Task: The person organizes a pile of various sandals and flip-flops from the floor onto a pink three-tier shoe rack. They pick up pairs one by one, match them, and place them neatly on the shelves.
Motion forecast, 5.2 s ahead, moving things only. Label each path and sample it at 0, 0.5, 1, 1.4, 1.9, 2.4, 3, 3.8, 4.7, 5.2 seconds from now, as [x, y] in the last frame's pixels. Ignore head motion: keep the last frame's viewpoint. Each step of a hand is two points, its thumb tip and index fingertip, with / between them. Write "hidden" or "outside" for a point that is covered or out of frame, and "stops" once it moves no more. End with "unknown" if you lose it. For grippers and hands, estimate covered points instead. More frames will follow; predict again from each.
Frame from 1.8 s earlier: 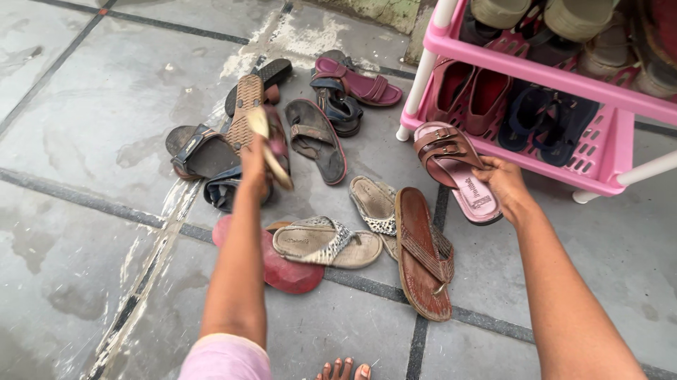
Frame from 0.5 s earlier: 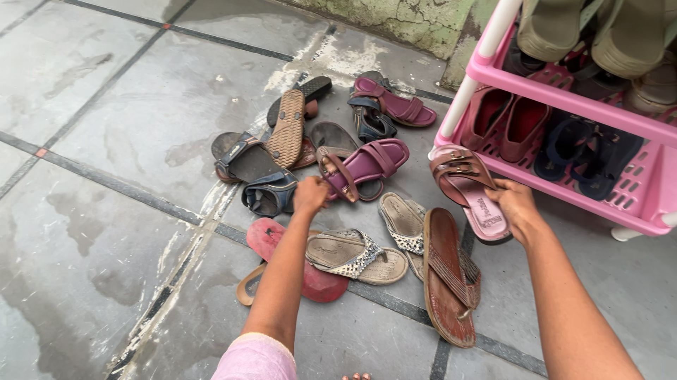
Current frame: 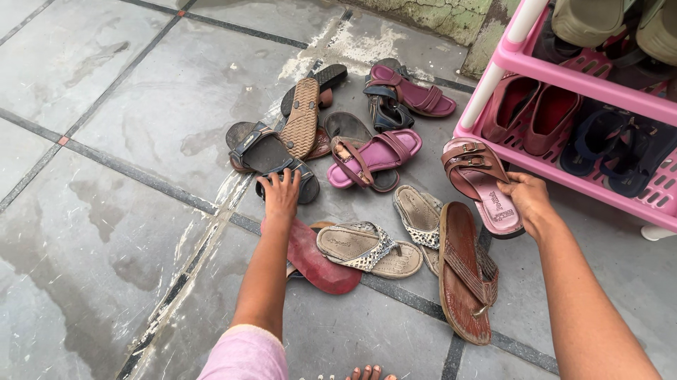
pink slide with brown buckled straps: [482, 187] [486, 189] [489, 188] [488, 192] [490, 197] [495, 198] [488, 195] [470, 193] [482, 187] [467, 185]
navy strapped sport sandal: [272, 163] [256, 148] [251, 170] stops
tan thong sandal with glittery strap: [300, 118] [300, 118] [300, 118] [300, 118] [300, 118] [300, 118] [300, 118] [300, 103] [328, 129] [328, 129]
left hand: [296, 197]/[294, 171] [243, 155]/[242, 142] [266, 210]/[261, 185] [338, 182]/[324, 153] [374, 193]/[349, 139] [366, 190]/[351, 157] [358, 170]/[345, 167] [294, 141]/[283, 143] [287, 141]/[256, 124] [314, 229]/[312, 184]
right hand: [499, 184]/[501, 176] [504, 186]/[506, 178] [503, 187]/[505, 178] [503, 189]/[506, 178] [504, 195]/[509, 185] [508, 196]/[513, 186] [501, 194]/[505, 184] [483, 197]/[487, 187] [497, 190]/[500, 179] [483, 183]/[484, 173]

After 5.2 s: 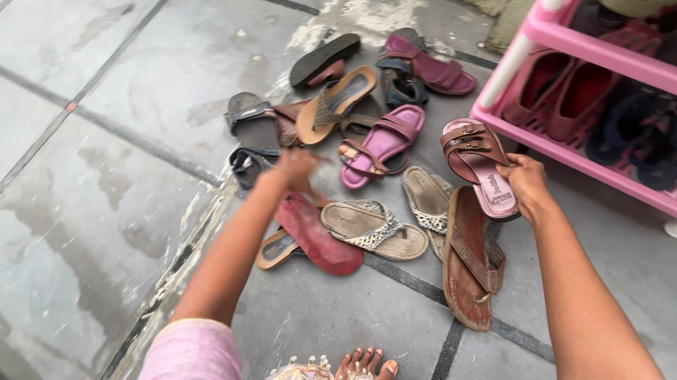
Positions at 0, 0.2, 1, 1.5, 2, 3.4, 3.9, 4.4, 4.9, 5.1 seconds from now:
pink slide with brown buckled straps: [480, 168] [453, 162] [503, 194] [512, 208] stops
tan thong sandal with glittery strap: [335, 104] [335, 104] [335, 104] [335, 104] [332, 104] [541, 159] [532, 151] [495, 133] [516, 137] [511, 136]
tan thong sandal with glittery strap: [278, 247] [278, 247] [278, 247] [324, 184] [468, 106] [587, 115] [619, 202] outside outside outside
grey flip-flop with red sole: [316, 234] [318, 230] [392, 178] [381, 170] stops
left hand: [320, 206]/[319, 160] [305, 259]/[349, 204] [363, 166]/[359, 156] [320, 176]/[307, 165] [378, 99]/[378, 75] [506, 138]/[526, 119] [518, 157]/[511, 157] [506, 136]/[489, 144] [513, 132]/[491, 136] [510, 138]/[503, 137]
right hand: [498, 166]/[500, 155] [470, 160]/[471, 149] [509, 186]/[534, 163] [438, 160]/[466, 129] [457, 149]/[465, 129] [532, 193]/[523, 179] [576, 186]/[569, 186] [614, 176]/[624, 194] [615, 163]/[614, 176] [628, 160]/[630, 175]

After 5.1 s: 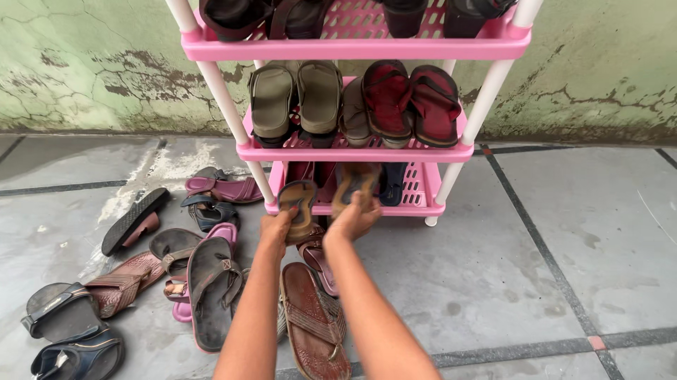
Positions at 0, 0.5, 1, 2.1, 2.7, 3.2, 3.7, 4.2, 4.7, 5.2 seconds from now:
purple wedge sandal: [204, 264] [204, 264] [204, 264] [204, 264] [204, 264] [204, 264] [204, 264] [204, 264] [204, 264] [222, 256]
tan thong sandal with glittery strap: [296, 208] [342, 181] [360, 179] [386, 176] stops
tan thong sandal with glittery strap: [357, 188] [421, 187] [408, 178] [416, 178] stops
grey flip-flop with red sole: [214, 292] [214, 292] [214, 292] [214, 292] [214, 292] [214, 292] [221, 275] [225, 289] [129, 322] [141, 315]
left hand: [294, 210]/[293, 211] [345, 182]/[338, 174] [361, 179]/[351, 164] [379, 179]/[372, 164] [376, 184]/[372, 166] [308, 223]/[313, 217] [239, 263]/[239, 252] [225, 280]/[213, 262] [143, 294]/[126, 283] [220, 262]/[203, 261]
right hand: [354, 194]/[367, 200] [412, 191]/[425, 190] [405, 176]/[421, 169] [422, 191]/[432, 189] [416, 198]/[429, 191] [416, 228]/[412, 220] [414, 237]/[405, 221] [392, 244]/[385, 223] [385, 245]/[377, 226] [355, 258]/[349, 243]

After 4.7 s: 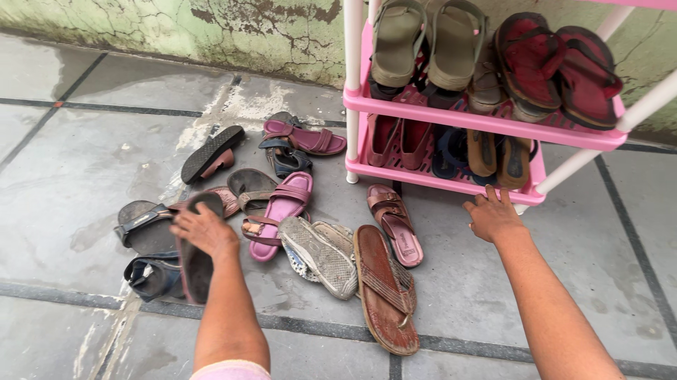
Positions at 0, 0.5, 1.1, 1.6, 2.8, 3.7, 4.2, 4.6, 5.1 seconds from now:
purple wedge sandal: [279, 215] [286, 203] [380, 191] [368, 212] [395, 195] [508, 201] [478, 203] [439, 196] [387, 171]
purple wedge sandal: [306, 138] [306, 138] [306, 138] [306, 138] [267, 98] [404, 194] [449, 258] [449, 258] [442, 257]
left hand: [215, 223]/[201, 209] [283, 207]/[266, 203] [343, 197]/[346, 176] [322, 166]/[316, 161] [261, 91]/[251, 95] [377, 174]/[362, 177] [433, 215]/[417, 228] [413, 208]/[401, 208] [371, 187]/[362, 184]
right hand: [471, 226]/[465, 204] [430, 232]/[424, 215] [397, 213]/[420, 163] [400, 193]/[405, 193] [433, 171]/[431, 171] [577, 182]/[581, 179] [545, 170]/[546, 168] [504, 173]/[494, 174] [416, 261]/[458, 266]

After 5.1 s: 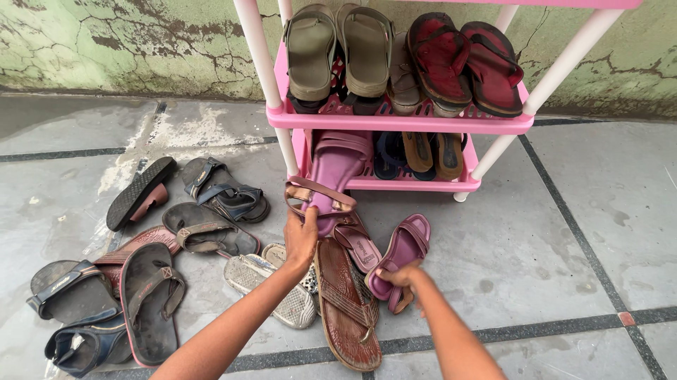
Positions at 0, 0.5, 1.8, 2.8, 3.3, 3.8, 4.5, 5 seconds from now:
purple wedge sandal: [330, 183] [315, 177] [343, 179] [438, 67] [437, 38] [435, 36] [428, 50] [428, 50]
purple wedge sandal: [399, 259] [402, 257] [468, 185] [513, 78] [495, 50] [498, 52] [494, 63] [494, 63]
left hand: [312, 206]/[305, 202] [300, 203]/[297, 201] [307, 189]/[306, 199] [430, 96]/[414, 109] [431, 26]/[417, 63] [426, 85]/[430, 56] [403, 136]/[423, 102] [320, 184]/[326, 176]
right hand: [377, 266]/[418, 261] [372, 274]/[407, 258] [453, 167]/[454, 177] [504, 101]/[541, 80] [471, 63]/[503, 34] [486, 91]/[510, 62] [468, 119]/[483, 81] [409, 185]/[401, 174]

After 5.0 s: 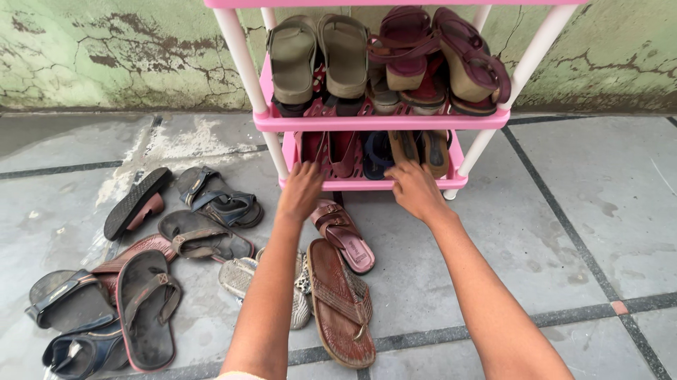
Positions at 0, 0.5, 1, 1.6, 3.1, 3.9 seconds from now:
grey flip-flop with red sole: [147, 308] [147, 308] [147, 308] [147, 308] [244, 200] [329, 251]
left hand: [312, 187]/[318, 179] [247, 228]/[250, 221] [274, 234]/[274, 224] [196, 261]/[183, 235] [219, 210]/[214, 204] [204, 232]/[190, 248]
right hand: [397, 183]/[389, 174] [404, 231]/[392, 220] [376, 231]/[366, 218] [356, 247]/[355, 221] [325, 210]/[333, 205] [352, 254]/[349, 250]

